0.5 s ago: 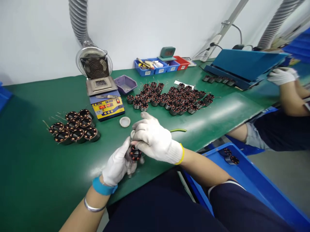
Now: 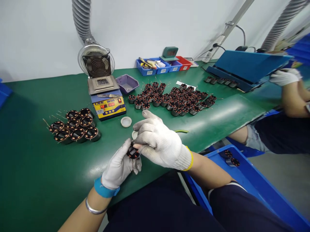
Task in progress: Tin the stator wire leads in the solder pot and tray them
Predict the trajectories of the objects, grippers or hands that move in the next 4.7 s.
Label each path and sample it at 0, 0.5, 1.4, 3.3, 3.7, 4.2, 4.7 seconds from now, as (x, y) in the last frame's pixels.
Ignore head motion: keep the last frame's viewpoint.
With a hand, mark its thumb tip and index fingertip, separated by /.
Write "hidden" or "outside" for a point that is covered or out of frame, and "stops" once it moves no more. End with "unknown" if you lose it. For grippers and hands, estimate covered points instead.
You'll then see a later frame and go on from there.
copper-wound stator: (134, 151) (142, 156) (150, 145) hidden (99, 71) (100, 88) (111, 122)
right hand: (134, 144)/(135, 146) (145, 160)/(136, 145) (152, 149)/(144, 138) unknown

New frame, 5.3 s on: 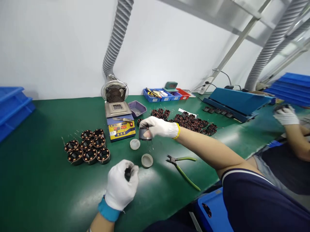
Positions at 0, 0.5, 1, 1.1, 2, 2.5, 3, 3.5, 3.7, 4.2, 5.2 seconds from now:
copper-wound stator: (145, 132) (119, 97) (117, 95) (117, 97) (192, 166) (271, 226) (261, 214) stops
copper-wound stator: hidden hidden hidden hidden hidden hidden hidden (152, 128) (159, 136) (132, 171) (146, 181)
left hand: (135, 166)/(134, 170) (132, 161)/(133, 159) stops
right hand: (141, 135)/(145, 133) (117, 99)/(120, 97) (113, 97)/(120, 94) (112, 98)/(118, 94) (198, 175)/(195, 156) (268, 220)/(279, 223) (200, 160)/(210, 147) (155, 128)/(151, 124) (156, 139)/(152, 129) (156, 205)/(150, 192) (148, 172)/(149, 173)

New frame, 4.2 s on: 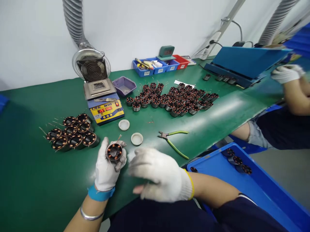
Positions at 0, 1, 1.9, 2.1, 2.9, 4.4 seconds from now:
copper-wound stator: (114, 153) (124, 162) (129, 173) (133, 166) (142, 140) (126, 114)
left hand: (107, 137)/(124, 145) (120, 143)/(124, 144) (115, 139)/(136, 156) (114, 140)/(143, 153) (135, 146)/(134, 153) (145, 158)/(140, 162)
right hand: (134, 182)/(128, 172) (122, 154)/(125, 154) (136, 172)/(118, 157) (131, 179)/(120, 156) (144, 144)/(137, 129) (126, 117)/(125, 112)

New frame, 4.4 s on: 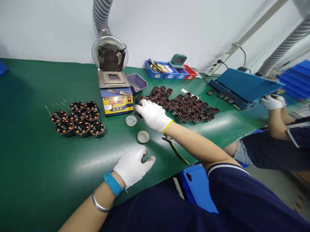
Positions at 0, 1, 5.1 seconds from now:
copper-wound stator: (139, 111) (110, 55) hidden
left hand: (153, 156)/(146, 160) (148, 152)/(142, 154) (133, 143)/(130, 143)
right hand: (138, 113)/(137, 108) (113, 59)/(111, 58) unknown

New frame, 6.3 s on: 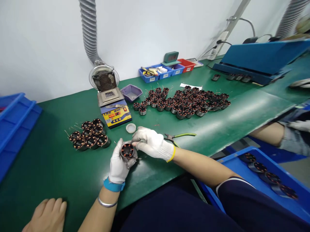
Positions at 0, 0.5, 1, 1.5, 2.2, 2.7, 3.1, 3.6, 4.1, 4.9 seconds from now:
copper-wound stator: (128, 151) (130, 154) (127, 147) (127, 146) (126, 143) (131, 164) (136, 156) hidden hidden (135, 124)
left hand: (123, 138)/(131, 143) (122, 140)/(124, 143) (131, 145)/(126, 138) (124, 143)/(126, 136) (124, 145)/(122, 133) (97, 139)/(116, 146) (129, 146)/(124, 156) unknown
right hand: (132, 142)/(133, 145) (132, 150)/(134, 146) (146, 126)/(147, 131) (130, 156)/(130, 138) (128, 157)/(129, 136) (134, 174)/(126, 155) (139, 160)/(131, 148) unknown

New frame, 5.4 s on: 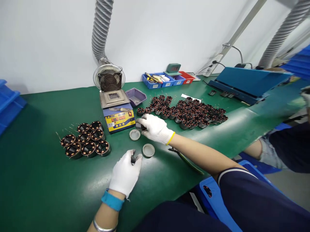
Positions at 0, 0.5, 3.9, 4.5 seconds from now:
copper-wound stator: (141, 125) (141, 119) (301, 219) (301, 219)
left hand: (139, 154)/(136, 151) (139, 156)/(136, 151) (139, 156)/(135, 153) (131, 149)/(135, 145)
right hand: (143, 129)/(137, 120) (143, 127)/(136, 118) (187, 141)/(191, 121) (148, 150)/(136, 134)

